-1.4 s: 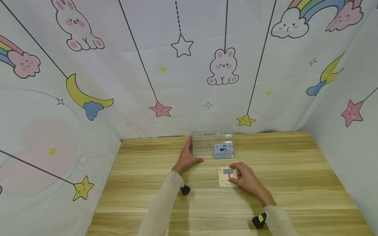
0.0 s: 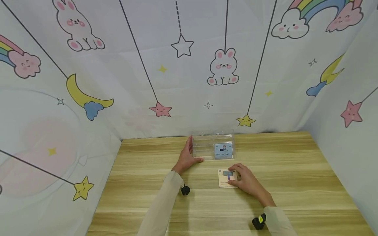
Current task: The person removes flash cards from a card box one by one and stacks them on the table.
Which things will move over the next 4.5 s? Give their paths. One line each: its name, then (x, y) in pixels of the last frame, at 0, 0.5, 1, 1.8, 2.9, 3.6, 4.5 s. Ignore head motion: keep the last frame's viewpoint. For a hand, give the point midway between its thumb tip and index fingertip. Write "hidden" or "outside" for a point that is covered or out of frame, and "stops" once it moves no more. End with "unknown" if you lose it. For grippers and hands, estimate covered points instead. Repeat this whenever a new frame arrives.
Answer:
right hand: (224, 174) (224, 170) (226, 155) (225, 151) stops

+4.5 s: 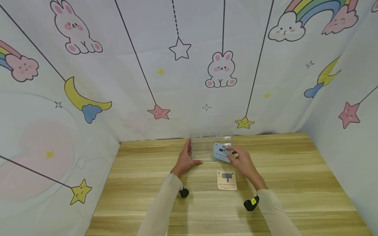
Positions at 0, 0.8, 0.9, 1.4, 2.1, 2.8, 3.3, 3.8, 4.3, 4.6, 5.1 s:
blue flash card: (223, 153) (227, 164) (228, 166) (228, 175) (227, 178) (227, 180) stops
right hand: (222, 152) (227, 160) (227, 162) (227, 170) (226, 173) (225, 177) (224, 177) (225, 177) (224, 169) (225, 159) (226, 149)

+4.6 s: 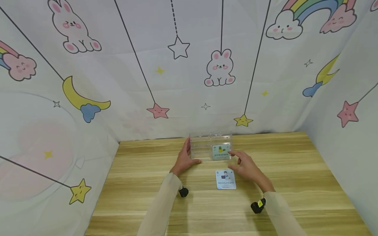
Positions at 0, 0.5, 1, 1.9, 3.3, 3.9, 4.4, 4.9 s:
pineapple flash card: (221, 152) (221, 152) (221, 152) (221, 152) (224, 152) (227, 157) (226, 170) (225, 177)
right hand: (224, 158) (225, 148) (224, 149) (224, 150) (223, 149) (226, 153) (225, 164) (224, 170)

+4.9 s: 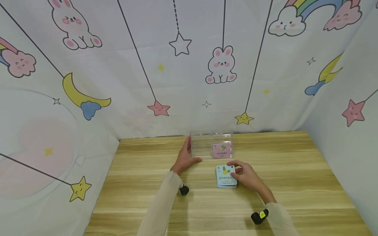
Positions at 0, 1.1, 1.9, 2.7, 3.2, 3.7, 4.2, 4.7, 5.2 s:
right hand: (225, 168) (224, 172) (224, 172) (224, 170) (225, 154) (226, 148) stops

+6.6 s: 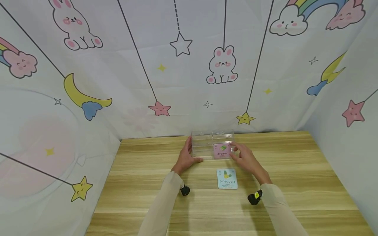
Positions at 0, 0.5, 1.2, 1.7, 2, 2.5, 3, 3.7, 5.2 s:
pink eraser flash card: (222, 151) (222, 151) (222, 152) (223, 150) (225, 151) (228, 158) (228, 170) (228, 177) (228, 179)
right hand: (226, 148) (226, 149) (224, 150) (224, 148) (225, 147) (227, 153) (227, 164) (227, 171) (226, 164)

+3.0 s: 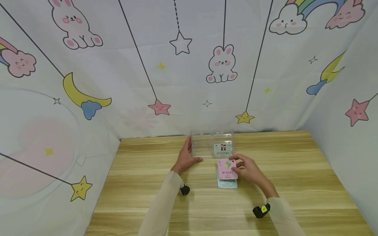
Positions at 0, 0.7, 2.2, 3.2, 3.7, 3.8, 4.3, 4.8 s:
pink eraser flash card: (227, 169) (228, 176) stops
right hand: (227, 163) (226, 170) (226, 163) (222, 148) (222, 147) (222, 147) (223, 144) (224, 149)

